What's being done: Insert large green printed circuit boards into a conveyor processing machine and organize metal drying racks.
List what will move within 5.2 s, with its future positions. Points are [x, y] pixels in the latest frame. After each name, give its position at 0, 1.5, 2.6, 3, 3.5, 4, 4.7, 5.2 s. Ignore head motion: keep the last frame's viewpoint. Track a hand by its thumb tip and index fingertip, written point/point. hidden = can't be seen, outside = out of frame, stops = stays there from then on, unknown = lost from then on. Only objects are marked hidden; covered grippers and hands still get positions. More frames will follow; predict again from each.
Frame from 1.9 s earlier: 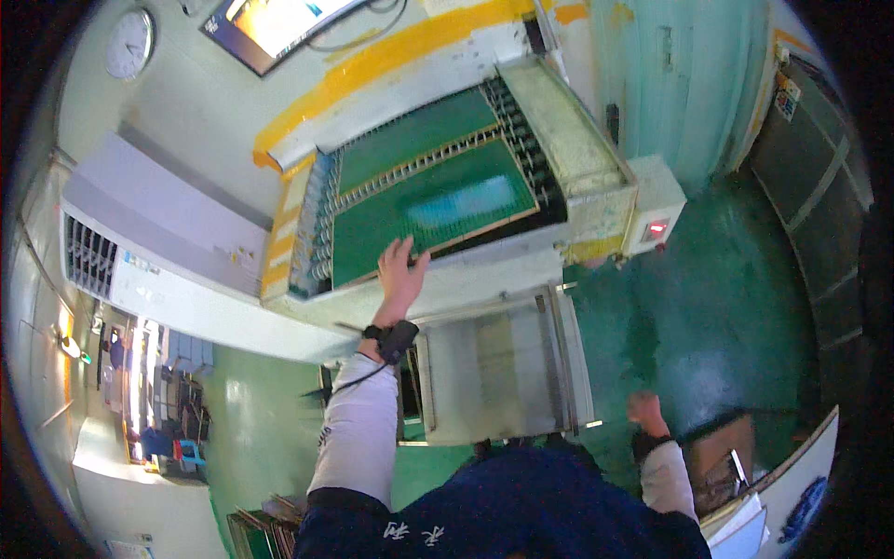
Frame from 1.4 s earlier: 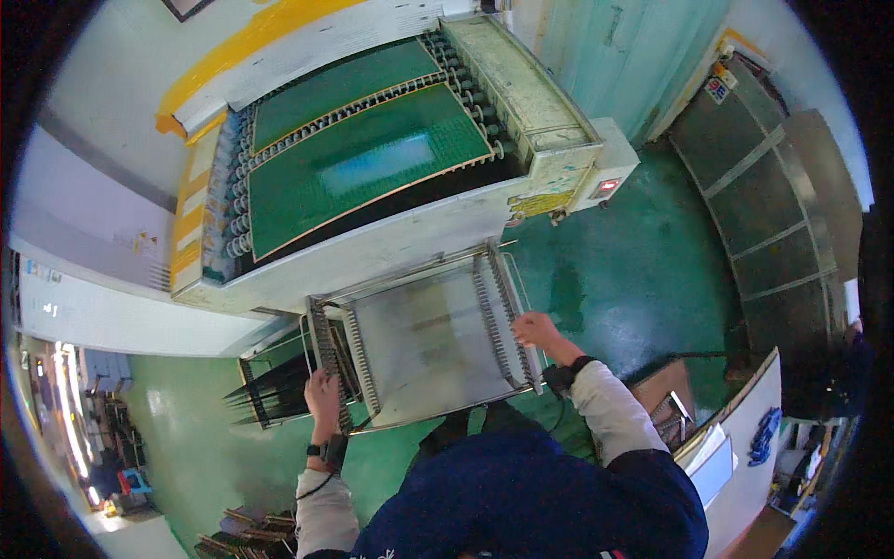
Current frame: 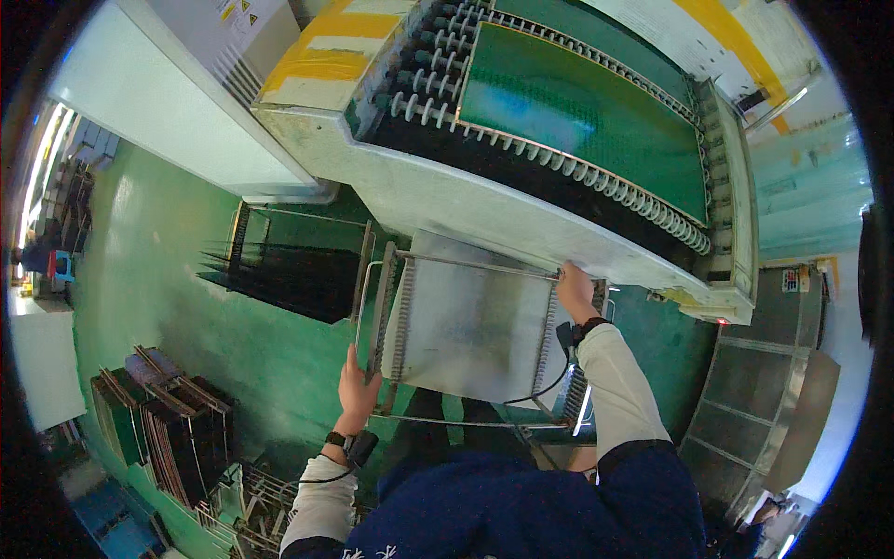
metal slotted rack with side handles: [479, 340] [487, 342] [488, 348] [484, 382] [392, 453] [286, 503] outside outside
left hand: [378, 377]/[350, 347] [367, 354]/[349, 331] [393, 370]/[377, 370] [389, 408]/[386, 412] [326, 508]/[332, 505] outside/[315, 558] outside outside
right hand: [562, 276]/[564, 272] [504, 436]/[506, 444] [587, 361]/[592, 376] [531, 344]/[541, 354] [461, 382]/[475, 385] [334, 403]/[351, 400] [163, 524]/[160, 517] outside

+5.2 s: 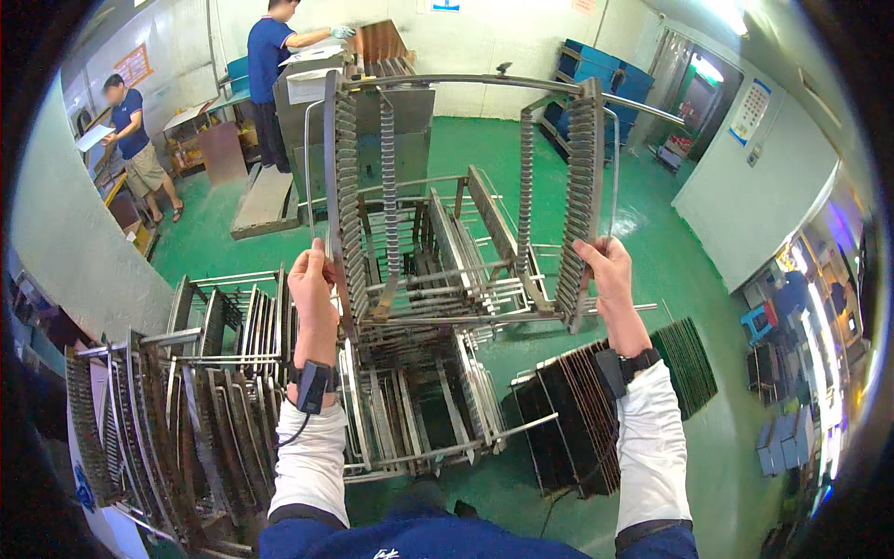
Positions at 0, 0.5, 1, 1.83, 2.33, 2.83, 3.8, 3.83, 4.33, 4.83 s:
metal slotted rack with side handles: [465, 207] [425, 207] [424, 211] [418, 225] [418, 225] [418, 225] hidden hidden hidden hidden
metal slotted rack with side handles: [412, 398] [412, 398] [412, 398] [419, 408] [423, 399] [413, 400] [423, 215] [421, 214] [424, 222] [418, 208]
left hand: [316, 244]/[325, 266] [336, 229]/[338, 227] [334, 228]/[332, 227] [356, 416]/[341, 423] [358, 397]/[364, 409] [320, 448]/[331, 463] [342, 241]/[338, 245] [346, 245]/[341, 249] [341, 237]/[336, 240] [377, 389]/[373, 395]
right hand: [580, 246]/[591, 252] [517, 222]/[517, 221] [520, 207]/[515, 207] [488, 407]/[492, 406] [496, 393]/[500, 401] [525, 405]/[530, 417] [513, 225]/[514, 229] [514, 230]/[515, 234] [521, 227]/[527, 236] [510, 390]/[511, 397]

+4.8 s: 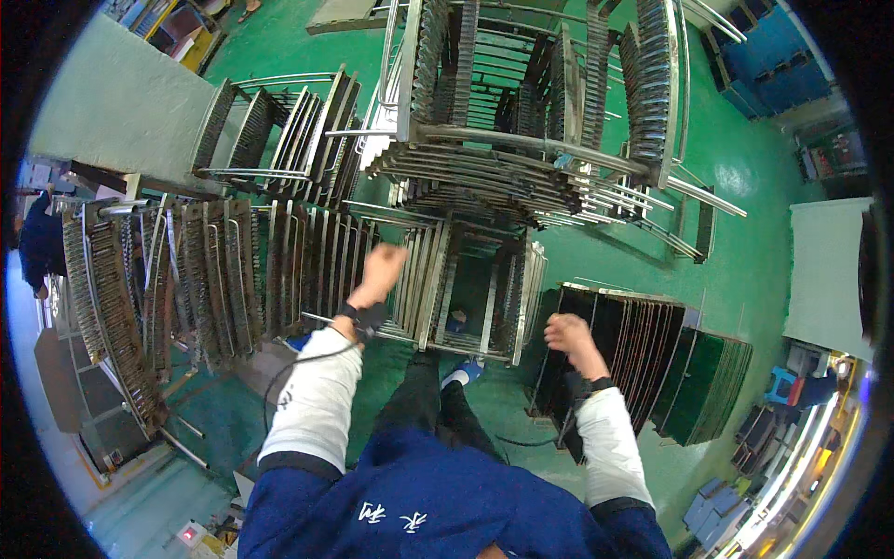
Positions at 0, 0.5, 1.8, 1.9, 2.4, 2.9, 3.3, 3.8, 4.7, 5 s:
narrow metal slotted rack with long rods: [478, 291] [481, 291] [610, 345] [635, 337] [738, 76] [636, 41] [648, 21] outside [544, 24] [532, 21]
left hand: [405, 251]/[398, 255] [444, 301]/[428, 294] [516, 423]/[507, 421] [526, 436]/[514, 436] [610, 104]/[561, 94] [520, 48]/[492, 32] outside outside [434, 25]/[417, 11] [430, 26]/[405, 10]
right hand: [556, 317]/[552, 323] [516, 325]/[524, 327] [637, 431]/[644, 445] [659, 438]/[664, 452] [812, 267]/[810, 294] [741, 175]/[744, 188] [788, 166]/[792, 195] [736, 117]/[750, 144] [635, 116]/[654, 132] [627, 117]/[651, 138]

